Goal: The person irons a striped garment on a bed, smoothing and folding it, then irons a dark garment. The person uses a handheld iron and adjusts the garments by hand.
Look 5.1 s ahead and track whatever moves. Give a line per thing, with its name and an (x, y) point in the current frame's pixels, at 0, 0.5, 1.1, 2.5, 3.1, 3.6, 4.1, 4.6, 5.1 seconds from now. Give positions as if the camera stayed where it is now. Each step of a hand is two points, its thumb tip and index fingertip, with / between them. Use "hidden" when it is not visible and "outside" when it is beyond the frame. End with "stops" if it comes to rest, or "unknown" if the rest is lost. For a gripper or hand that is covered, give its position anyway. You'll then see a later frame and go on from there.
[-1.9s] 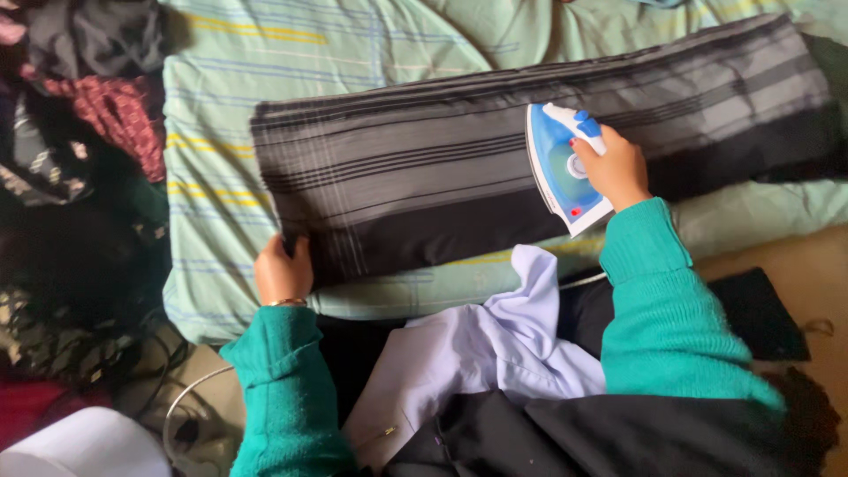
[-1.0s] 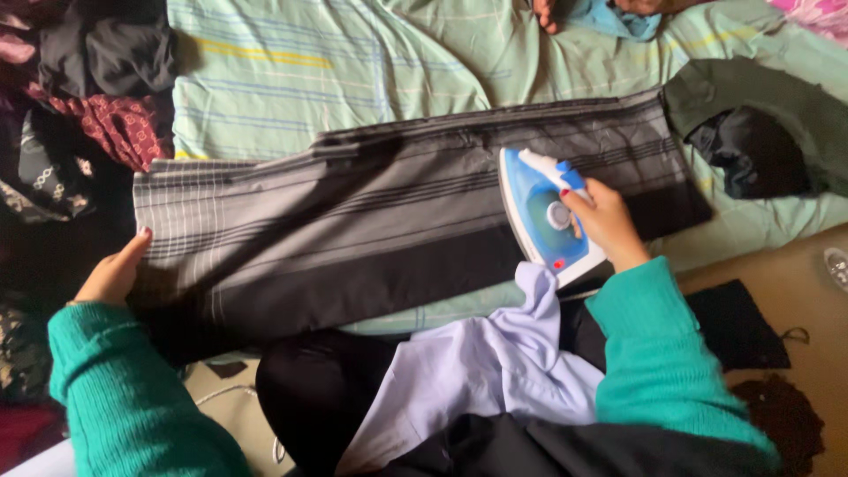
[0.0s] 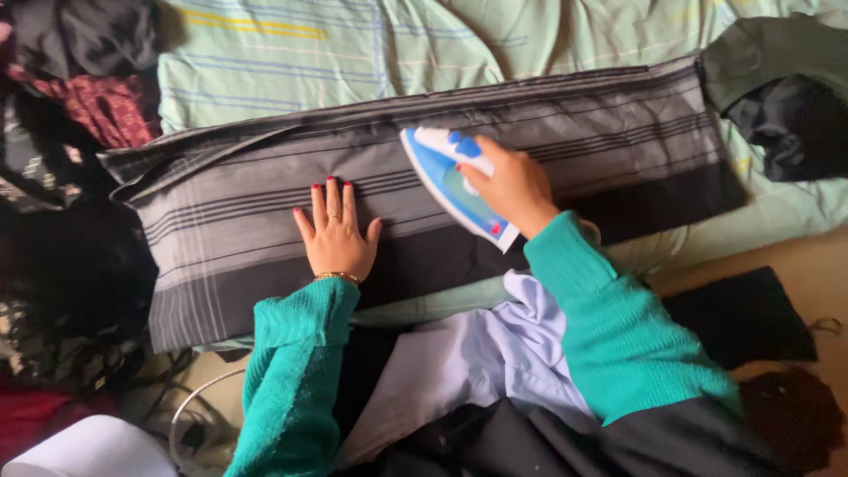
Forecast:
blue and white iron: (460, 183) (511, 159) (512, 166) (464, 170) (551, 162) (599, 174) (527, 189) (630, 177) (587, 194)
left hand: (378, 221)/(343, 183) (324, 217)/(288, 192) (188, 156)/(147, 127) (436, 268)/(417, 228) (435, 269)/(418, 229) (435, 270)/(420, 230) (434, 265)/(426, 229) stops
right hand: (460, 169)/(474, 143) (511, 134)/(524, 127) (519, 147)/(532, 123) (464, 150)/(480, 126) (560, 143)/(576, 124) (608, 150)/(621, 147) (535, 179)/(553, 153) (643, 150)/(657, 150) (595, 179)/(612, 157)

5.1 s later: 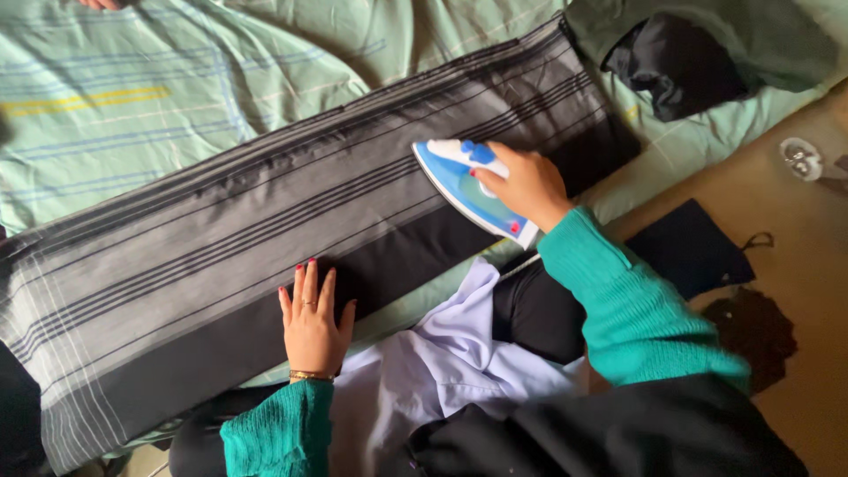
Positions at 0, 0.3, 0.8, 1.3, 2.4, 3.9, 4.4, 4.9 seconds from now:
blue and white iron: (474, 188) (429, 135) (414, 144) (469, 112) (499, 88) (605, 156) (669, 223) (700, 201)
right hand: (474, 172)/(487, 146) (422, 120)/(437, 96) (423, 110)/(438, 100) (504, 82)/(522, 80) (547, 60)/(571, 65) (634, 116)/(656, 125) (694, 169)/(701, 169) (711, 153)/(727, 147)

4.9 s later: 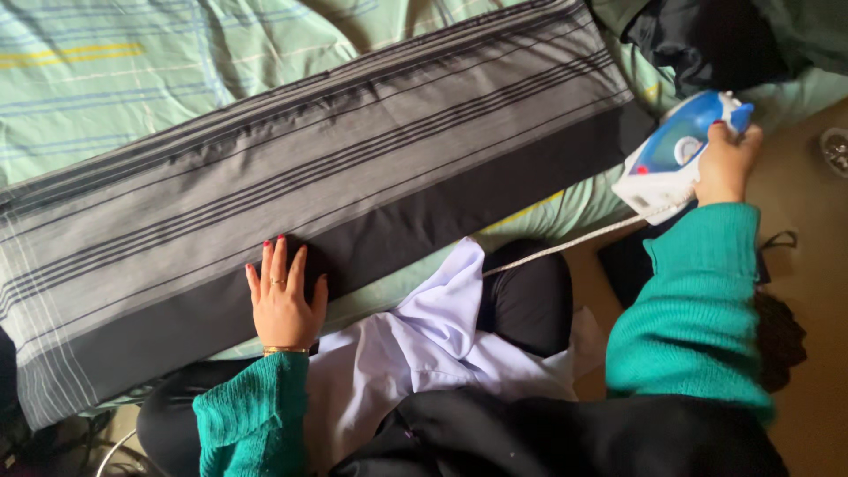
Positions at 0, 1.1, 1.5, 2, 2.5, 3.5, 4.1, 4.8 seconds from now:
blue and white iron: (682, 156) (605, 137) stops
grey and black striped garment: (329, 192) (329, 192) (319, 204) (323, 196) (330, 195) (237, 230) (179, 256) (200, 241)
left hand: (323, 277)/(303, 245) (320, 282)/(301, 254) (323, 281)/(304, 253) (321, 281)/(301, 253) (322, 282)/(302, 252) (274, 283)/(246, 255) (100, 358)/(122, 352) (44, 415)/(40, 414)
right hand: (716, 119)/(734, 113) (621, 114)/(632, 109) (609, 92)/(623, 84) (600, 101)/(621, 95) (674, 61)/(709, 33) (364, 108)/(377, 84) (264, 325)/(242, 290) (354, 247)/(343, 226)

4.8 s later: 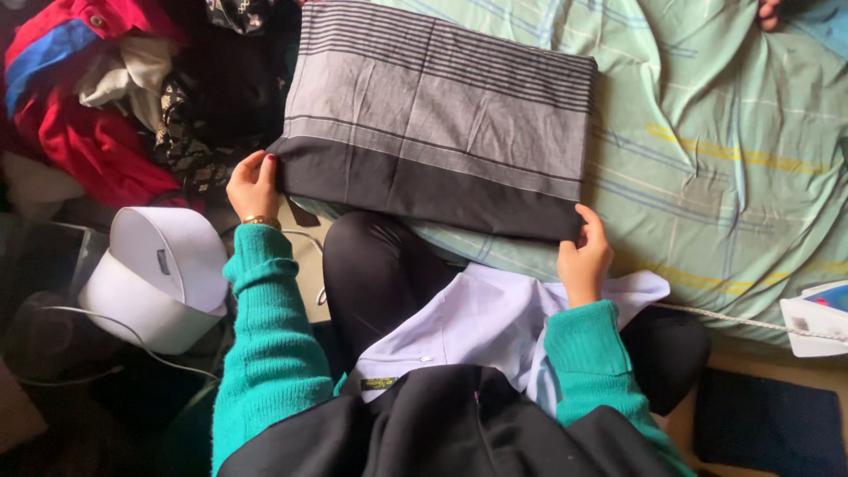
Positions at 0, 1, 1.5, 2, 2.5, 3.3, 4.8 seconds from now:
blue and white iron: (822, 318) (822, 318) (822, 318) (822, 318) (822, 318) outside (596, 203)
grey and black striped garment: (435, 122) (430, 115) (471, 137) (718, 171) (625, 146) (596, 139) (596, 139)
left hand: (269, 157)/(264, 154) (274, 161)/(276, 171) (247, 119)/(236, 71) outside (448, 149)/(454, 143) (448, 139)/(421, 149) (438, 128)/(418, 138)
right hand: (568, 230)/(577, 207) (572, 239)/(587, 210) (676, 251)/(683, 216) outside (778, 288)/(775, 274) outside (593, 205)/(636, 192)

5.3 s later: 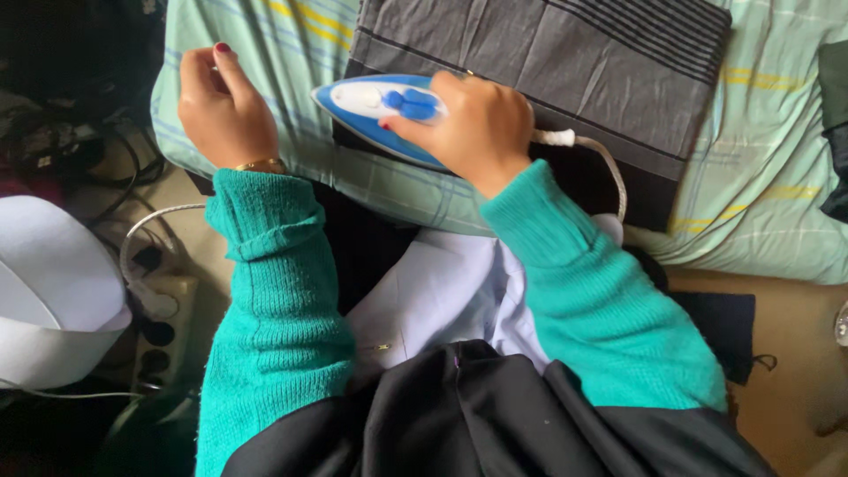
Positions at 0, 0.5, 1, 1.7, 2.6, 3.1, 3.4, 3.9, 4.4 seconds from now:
blue and white iron: (404, 119) (446, 128) (602, 144) (683, 162) (448, 39) (467, 61) (477, 74) (495, 95) (609, 87)
left hand: (219, 47)/(229, 63) (271, 63)/(270, 73) (362, 85)/(332, 98) (318, 72)/(311, 88) (363, 100)/(345, 105) (361, 106)/(345, 112) stops
right hand: (387, 123)/(441, 107) (421, 131)/(472, 111) (570, 120)/(614, 124) (675, 141)/(703, 148) (451, 34)/(496, 15) unknown

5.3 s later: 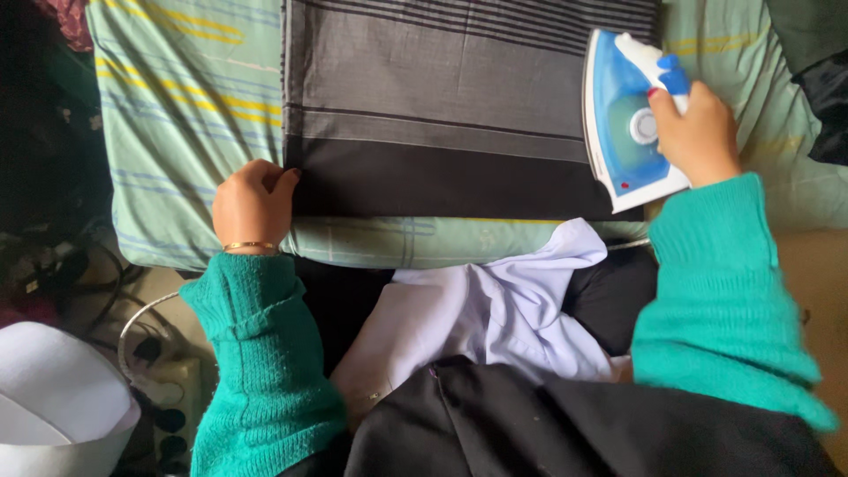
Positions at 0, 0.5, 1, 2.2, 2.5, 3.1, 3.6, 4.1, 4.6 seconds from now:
blue and white iron: (636, 119) (674, 70) (612, 71) (466, 44) (424, 45) (319, 81) (344, 191) (600, 114) (630, 196)
left hand: (295, 172)/(282, 177) (296, 174)/(283, 177) (289, 172)/(276, 178) (303, 191)/(287, 200) (302, 193)/(288, 203) (261, 160)/(251, 185) (215, 154)/(225, 168) (311, 165)/(281, 174) (295, 157)/(282, 177)
right hand: (656, 91)/(676, 101) (709, 24)/(720, 39) (631, 20)/(630, 47) outside/(478, 17) outside/(430, 5) (289, 26)/(316, 25) (339, 193)/(371, 168) (612, 83)/(638, 91) (644, 198)/(661, 175)

